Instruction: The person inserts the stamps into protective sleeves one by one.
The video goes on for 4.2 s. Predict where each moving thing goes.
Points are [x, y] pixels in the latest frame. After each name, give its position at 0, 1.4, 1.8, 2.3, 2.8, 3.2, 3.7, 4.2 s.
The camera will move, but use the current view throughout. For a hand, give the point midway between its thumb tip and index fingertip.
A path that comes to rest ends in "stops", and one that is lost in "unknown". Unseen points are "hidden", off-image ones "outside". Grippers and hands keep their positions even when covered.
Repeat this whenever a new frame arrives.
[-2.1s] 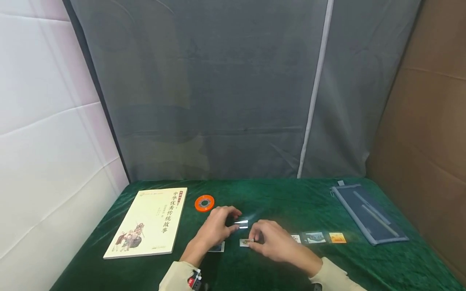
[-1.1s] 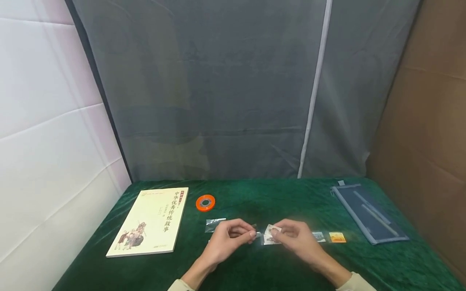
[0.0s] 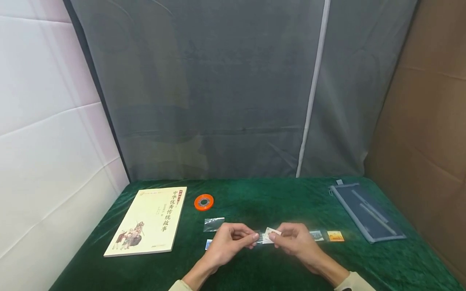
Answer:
white stamp with orange-brown picture: [272, 234] [271, 236] [270, 236] [270, 237] [266, 237] stops

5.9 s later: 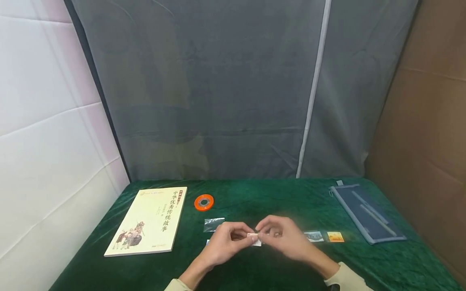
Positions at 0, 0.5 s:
left hand: [247, 236] [233, 234]

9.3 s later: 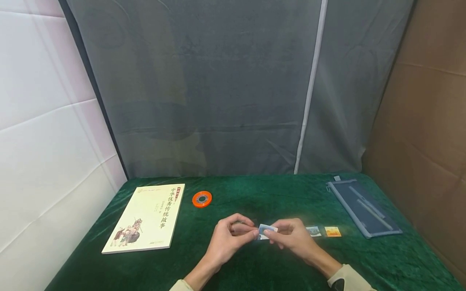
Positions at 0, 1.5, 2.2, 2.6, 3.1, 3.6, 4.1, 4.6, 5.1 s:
blue stamp: [268, 230] [267, 232] [267, 232] [266, 232] [261, 229] [258, 230] stops

